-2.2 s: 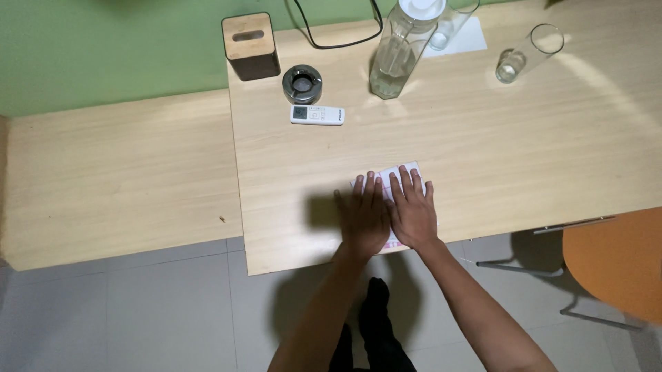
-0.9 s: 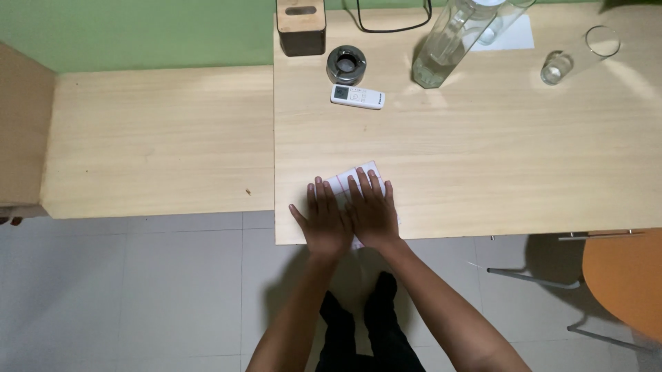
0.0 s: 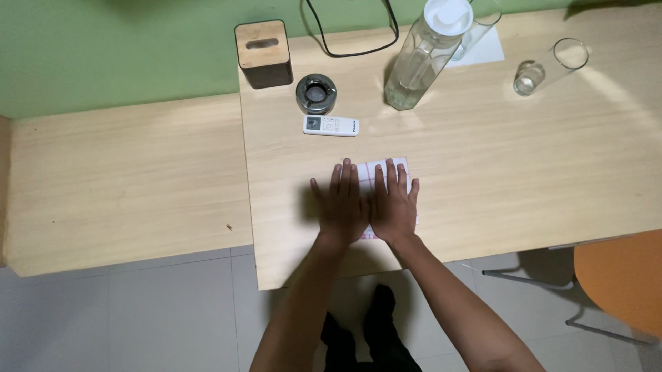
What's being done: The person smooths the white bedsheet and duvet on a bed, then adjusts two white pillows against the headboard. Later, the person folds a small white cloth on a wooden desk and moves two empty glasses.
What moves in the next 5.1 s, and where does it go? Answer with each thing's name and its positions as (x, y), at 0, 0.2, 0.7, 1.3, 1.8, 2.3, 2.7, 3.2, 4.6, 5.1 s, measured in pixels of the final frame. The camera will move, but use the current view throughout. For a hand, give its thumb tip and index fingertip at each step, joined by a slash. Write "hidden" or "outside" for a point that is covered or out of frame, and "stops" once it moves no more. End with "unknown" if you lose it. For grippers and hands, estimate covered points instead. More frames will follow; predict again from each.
folded white checked cloth: (370, 200) (348, 193) (306, 213) (332, 243) (362, 191) (325, 180) (303, 194) (296, 239) (338, 176) (297, 212)
left hand: (366, 199)/(352, 168) (342, 191)/(325, 164) (301, 213)/(277, 186) (333, 243)/(304, 216) (359, 192)/(341, 160) (325, 179)/(303, 153) (301, 198)/(275, 169) (297, 246)/(263, 215) (339, 175)/(319, 145) (295, 211)/(269, 184)
right hand: (365, 200)/(380, 168) (344, 191)/(353, 162) (304, 211)/(308, 179) (333, 242)/(343, 209) (363, 191)/(374, 160) (326, 181)/(335, 151) (303, 196)/(311, 164) (298, 240)/(301, 206) (340, 177)/(352, 147) (298, 210)/(306, 179)

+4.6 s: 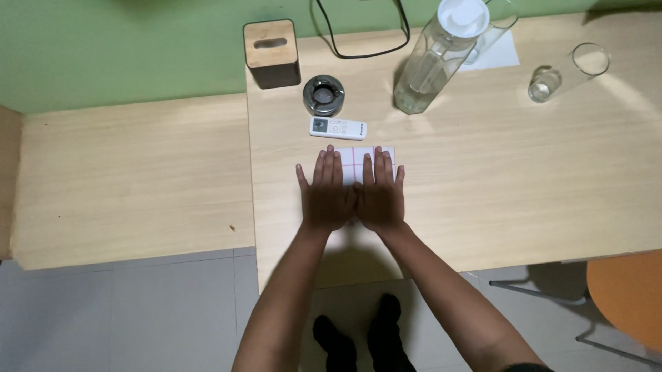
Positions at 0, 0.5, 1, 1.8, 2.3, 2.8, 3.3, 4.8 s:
folded white checked cloth: (355, 186) (312, 224) (289, 267) (298, 306) (326, 291) (324, 231) (313, 214) (340, 269)
left hand: (355, 185)/(335, 153) (310, 224)/(283, 195) (290, 271)/(253, 241) (295, 318)/(259, 280) (325, 294)/(297, 257) (323, 231)/(299, 197) (313, 216)/(290, 184) (339, 269)/(315, 234)
right hand: (357, 187)/(370, 156) (313, 222)/(322, 190) (290, 267)/(294, 230) (298, 308)/(301, 269) (330, 288)/(338, 254) (326, 231)/(339, 197) (315, 215)/(327, 181) (343, 265)/(354, 231)

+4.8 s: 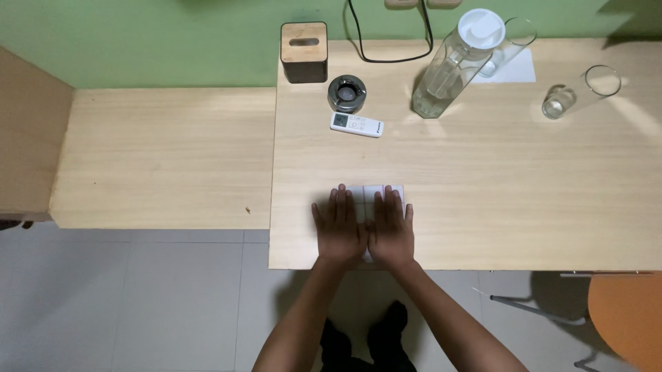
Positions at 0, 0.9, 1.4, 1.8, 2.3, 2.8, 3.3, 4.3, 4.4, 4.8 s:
folded white checked cloth: (365, 224) (347, 171) (320, 188) (323, 213) (366, 213) (367, 163) (330, 167) (361, 207) (368, 202) (370, 164)
left hand: (364, 224)/(346, 193) (346, 173)/(330, 145) (319, 191)/(296, 165) (323, 217)/(298, 189) (365, 212)/(345, 181) (367, 164)/(352, 133) (330, 169)/(308, 141) (362, 206)/(342, 177) (367, 202)/(349, 172) (369, 166)/(355, 136)
right hand: (368, 222)/(380, 193) (348, 171)/(359, 144) (321, 190)/(329, 160) (327, 213)/(333, 183) (368, 211)/(374, 184) (364, 163)/(376, 135) (330, 170)/(335, 140) (363, 205)/(371, 177) (369, 198)/(377, 170) (371, 165)/(382, 137)

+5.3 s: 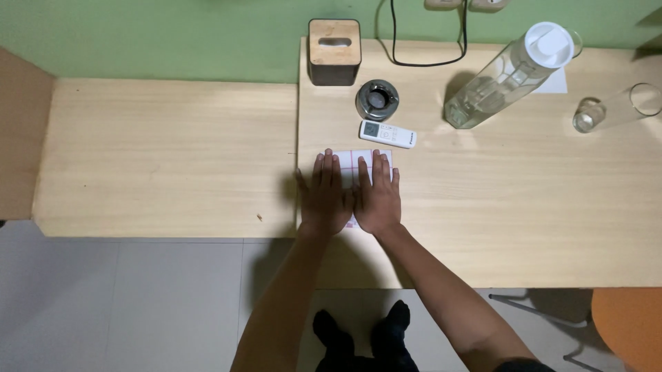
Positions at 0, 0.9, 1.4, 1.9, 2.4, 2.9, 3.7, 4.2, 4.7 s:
folded white checked cloth: (352, 189) (350, 280) (385, 287) (408, 256) (444, 249) (482, 222) (492, 178) (452, 190) (418, 201)
left hand: (350, 189)/(332, 158) (349, 285)/(317, 252) (383, 293)/(350, 256) (405, 263)/(378, 226) (442, 251)/(418, 212) (483, 226)/(465, 185) (485, 186)/(475, 145) (454, 193)/(439, 156) (418, 208)/(401, 169)
right hand: (352, 188)/(363, 158) (353, 282)/(357, 245) (384, 289)/(392, 253) (407, 258)/(415, 223) (444, 246)/(456, 214) (477, 221)/(496, 190) (496, 178)/(513, 149) (455, 189)/(472, 157) (420, 201)/(433, 167)

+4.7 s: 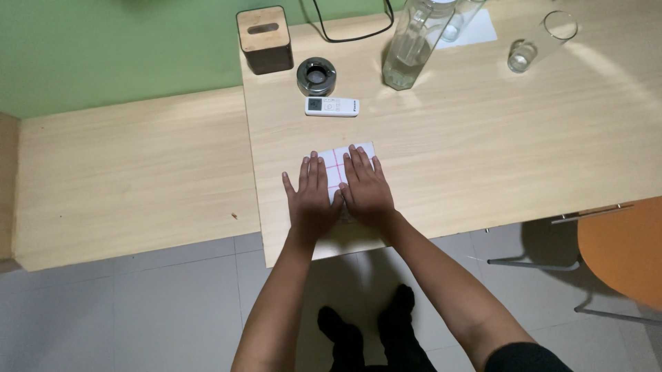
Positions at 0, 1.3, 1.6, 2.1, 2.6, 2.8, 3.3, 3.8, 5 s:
folded white checked cloth: (340, 185) (291, 200) (299, 198) (314, 190) (330, 180) (338, 175) (361, 164) (392, 159) (410, 168)
left hand: (339, 189)/(319, 161) (290, 203)/(260, 176) (300, 201)/(268, 174) (314, 195)/(285, 166) (328, 186)/(302, 158) (337, 181)/(310, 154) (360, 172)/(334, 143) (391, 166)/(372, 136) (407, 165)/(389, 141)
right hand: (343, 185)/(348, 156) (294, 199)/(296, 169) (301, 197)/(304, 167) (316, 190)/(319, 159) (333, 181)/(335, 152) (340, 176)/(342, 147) (362, 165)/(365, 137) (396, 158)/(399, 132) (412, 163)/(416, 137)

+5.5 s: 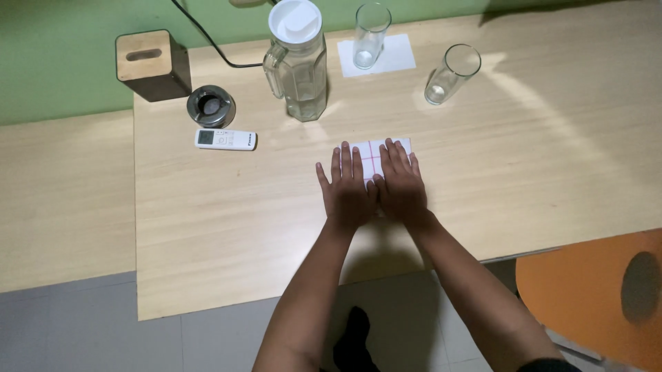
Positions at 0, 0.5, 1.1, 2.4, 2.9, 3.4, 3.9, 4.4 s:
folded white checked cloth: (374, 179) (373, 160) (372, 156) (354, 228) (346, 210) (324, 186) stops
empty clear drinking glass: (451, 74) (451, 74) (451, 74) (451, 74) (451, 74) (451, 74) (414, 77) (398, 69)
left hand: (373, 181)/(353, 150) (370, 162)/(351, 133) (368, 161)/(350, 130) (354, 243)/(328, 200) (338, 209)/(317, 172) (334, 138)/(327, 110) (388, 77)/(381, 50) (384, 62)/(374, 31)
right hand: (377, 177)/(385, 147) (376, 156)/(381, 129) (375, 155)/(380, 126) (355, 232)/(365, 197) (346, 205)/(354, 170) (372, 136)/(388, 115) (428, 72)/(435, 66) (411, 44)/(414, 41)

